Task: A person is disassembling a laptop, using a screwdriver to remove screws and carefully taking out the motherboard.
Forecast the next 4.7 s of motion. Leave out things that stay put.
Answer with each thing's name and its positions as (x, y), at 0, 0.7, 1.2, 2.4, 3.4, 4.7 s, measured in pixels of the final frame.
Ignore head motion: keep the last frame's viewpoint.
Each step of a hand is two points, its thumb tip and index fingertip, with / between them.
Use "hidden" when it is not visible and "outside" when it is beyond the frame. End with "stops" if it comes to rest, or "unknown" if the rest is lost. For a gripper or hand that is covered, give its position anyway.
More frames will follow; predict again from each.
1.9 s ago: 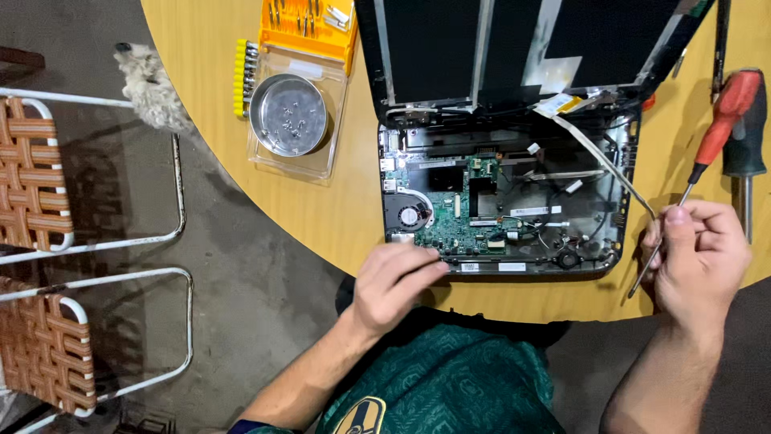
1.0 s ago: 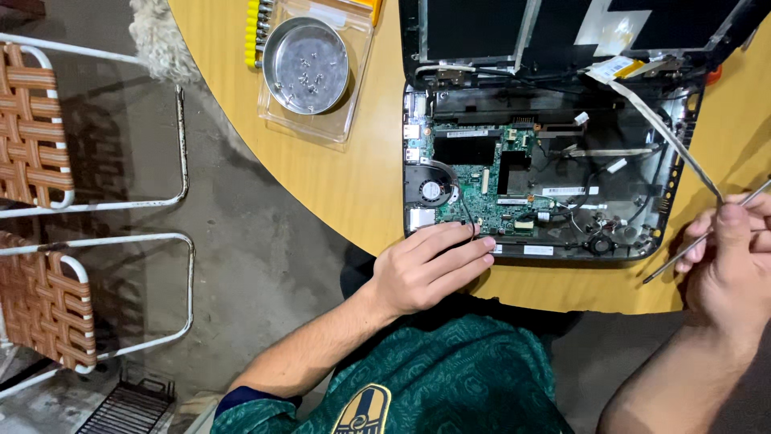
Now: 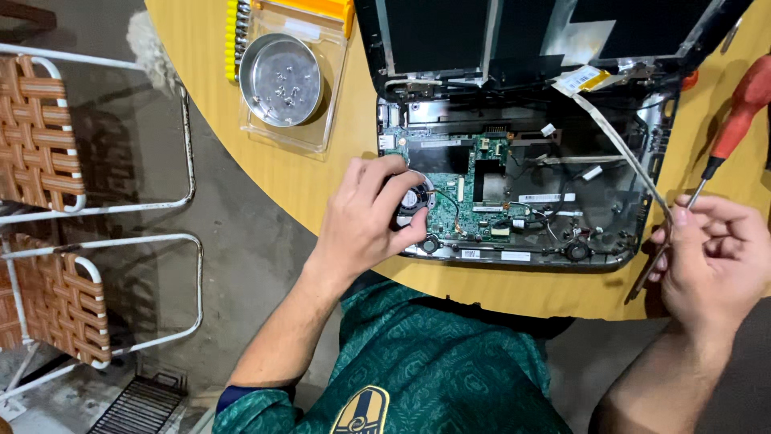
red-handled screwdriver: (713, 166) (741, 167) hidden (497, 82) (454, 96) (372, 123)
left hand: (425, 202)/(416, 178) (388, 184)/(378, 160) (379, 181)/(383, 169) (376, 178)/(372, 168) (366, 175)/(360, 163) (385, 151)/(377, 136)
right hand: (683, 204)/(691, 205) (704, 205)/(706, 207) unknown

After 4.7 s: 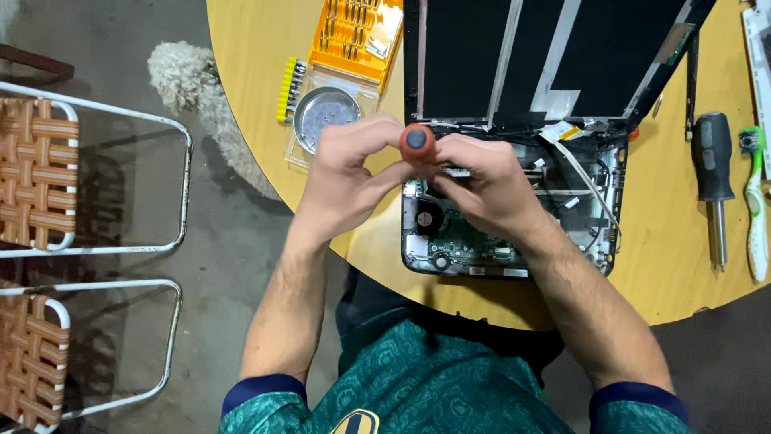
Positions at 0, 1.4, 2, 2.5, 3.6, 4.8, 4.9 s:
red-handled screwdriver: (418, 147) (459, 121) (468, 114) (467, 117) (519, 110) (630, 187) (659, 229)
left hand: (432, 164)/(429, 152) (419, 173)/(409, 131) (384, 164)/(381, 151) (345, 148)/(331, 135) (430, 189)/(430, 178) (421, 235)/(408, 211) (417, 237)/(406, 212)
right hand: (420, 180)/(413, 160) (435, 155)/(421, 152) (438, 150)/(422, 143) (439, 151)/(422, 146) (454, 160)/(439, 154) (529, 211)/(526, 195) (550, 239)/(547, 223)

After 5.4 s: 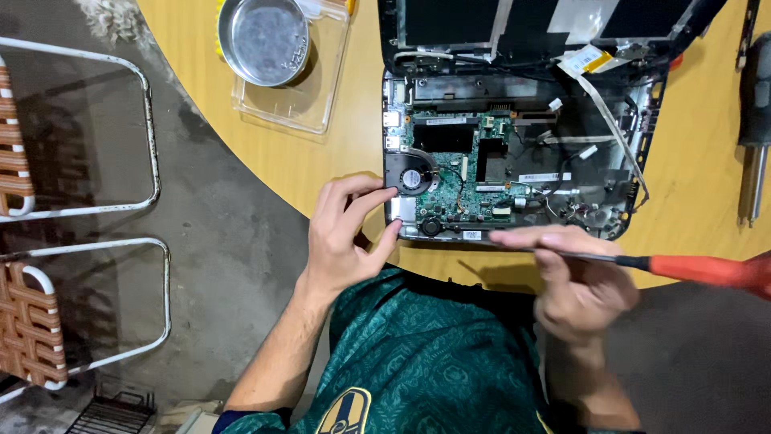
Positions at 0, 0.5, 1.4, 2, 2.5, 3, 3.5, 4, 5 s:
red-handled screwdriver: (644, 263) (551, 228) (541, 232) (518, 236) (524, 237) (518, 238) (524, 242) (476, 250) (464, 239)
left hand: (398, 217)/(393, 192) (404, 222)/(394, 188) (404, 229)/(389, 181) (404, 231)/(388, 185) (404, 230)/(388, 185) (402, 231)/(388, 185) (403, 232)/(389, 187) (412, 253)/(405, 192) (443, 285)/(474, 236)
right hand: (535, 248)/(540, 239) (468, 218)/(468, 216) (467, 222)/(466, 214) (444, 222)/(445, 217) (449, 220)/(450, 215) (445, 220)/(446, 218) (448, 225)/(448, 222) (443, 237)/(424, 225) (433, 248)/(433, 222)

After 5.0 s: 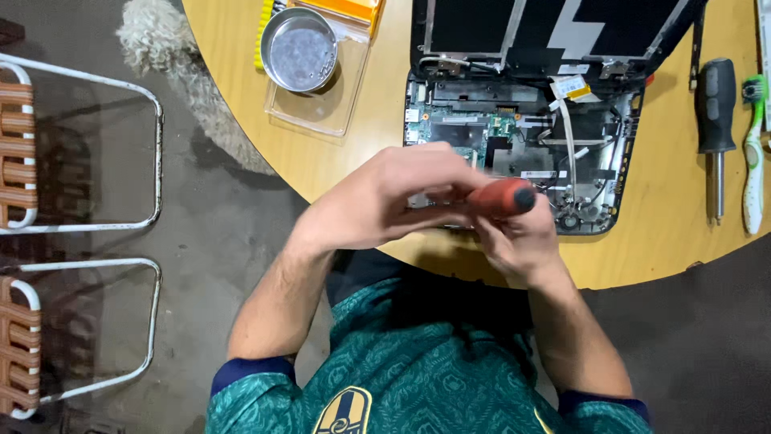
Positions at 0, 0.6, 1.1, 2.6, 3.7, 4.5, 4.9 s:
red-handled screwdriver: (484, 201) (482, 214) (491, 193) (522, 166) (543, 154) (674, 201) (639, 209)
left hand: (474, 224)/(502, 177) (471, 218)/(488, 208) (490, 211)/(480, 183) (421, 209)/(424, 196) (434, 206)/(432, 200) (299, 60)/(296, 59) (298, 56)/(292, 47)
right hand: (452, 223)/(451, 201) (467, 216)/(463, 213) (468, 199)/(460, 200) (460, 193)/(453, 182) (469, 185)/(460, 171) (566, 195)/(560, 191) (552, 197)/(546, 195)

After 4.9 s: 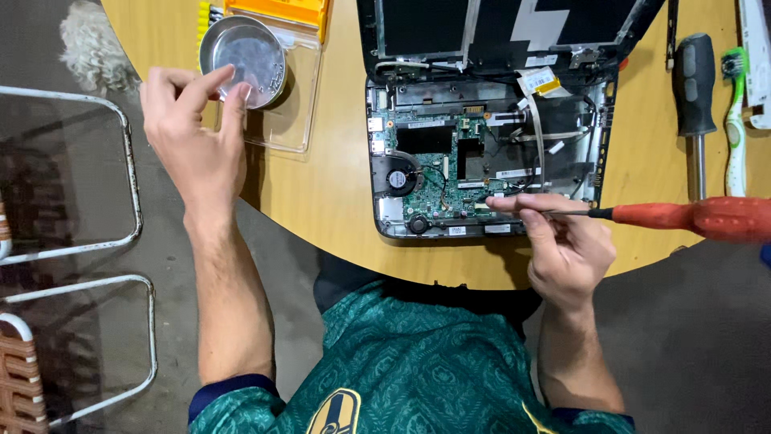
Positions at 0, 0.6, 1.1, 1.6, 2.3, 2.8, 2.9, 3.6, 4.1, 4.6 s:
red-handled screwdriver: (612, 213) (589, 217) (589, 215) (587, 223) (543, 234) (514, 270) (495, 288) (496, 278) (523, 280) (527, 285)
left hand: (241, 78)/(232, 70) (490, 217)/(502, 181) (547, 234)/(569, 203) (580, 253)/(625, 221) (641, 244)/(577, 234) (521, 274)/(561, 290) (515, 279)/(535, 288) (514, 259)/(540, 265) (550, 249)/(552, 248) (549, 253)/(538, 252)
right hand: (524, 205)/(518, 202) (516, 211)/(510, 203) (519, 214)/(510, 203) (528, 231)/(513, 213) (483, 240)/(485, 231) (492, 257)/(477, 237) (482, 257)/(468, 232) (499, 243)/(504, 223) (508, 248)/(499, 233) (506, 240)/(494, 219)

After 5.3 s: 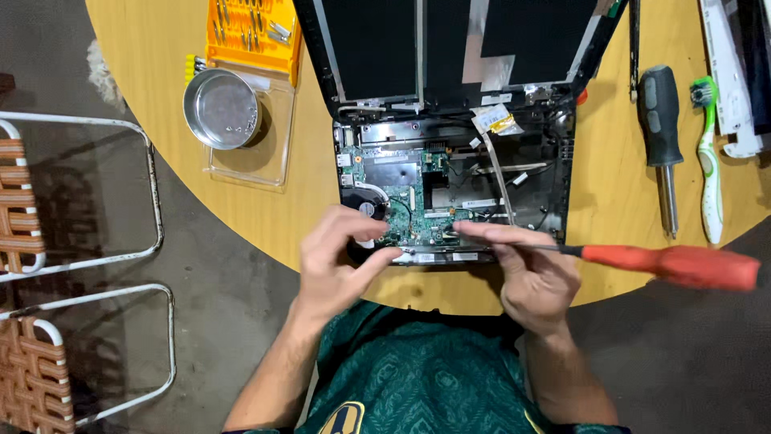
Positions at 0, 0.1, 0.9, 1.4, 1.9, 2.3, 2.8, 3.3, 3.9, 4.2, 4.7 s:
red-handled screwdriver: (585, 253) (591, 251) (655, 252) (528, 262) (539, 257) (558, 260) (691, 191) (636, 157) (591, 168) stops
left hand: (405, 249)/(387, 226) (412, 252)/(403, 235) (400, 233)/(400, 230) (385, 240)/(390, 236) (403, 259)/(401, 246) (420, 261)/(416, 258) (201, 120)/(198, 124) (217, 114)/(208, 106) (345, 166)/(315, 127) (342, 164)/(321, 123) (330, 162)/(326, 122)
right hand: (492, 242)/(480, 240) (498, 242)/(485, 239) (535, 247)/(527, 243) (456, 257)/(449, 253) (455, 256)/(449, 253) (469, 260)/(462, 256) (607, 217)/(599, 214) (628, 210)/(623, 203) (538, 206)/(535, 209) (363, 155)/(364, 151) (357, 142)/(359, 140)

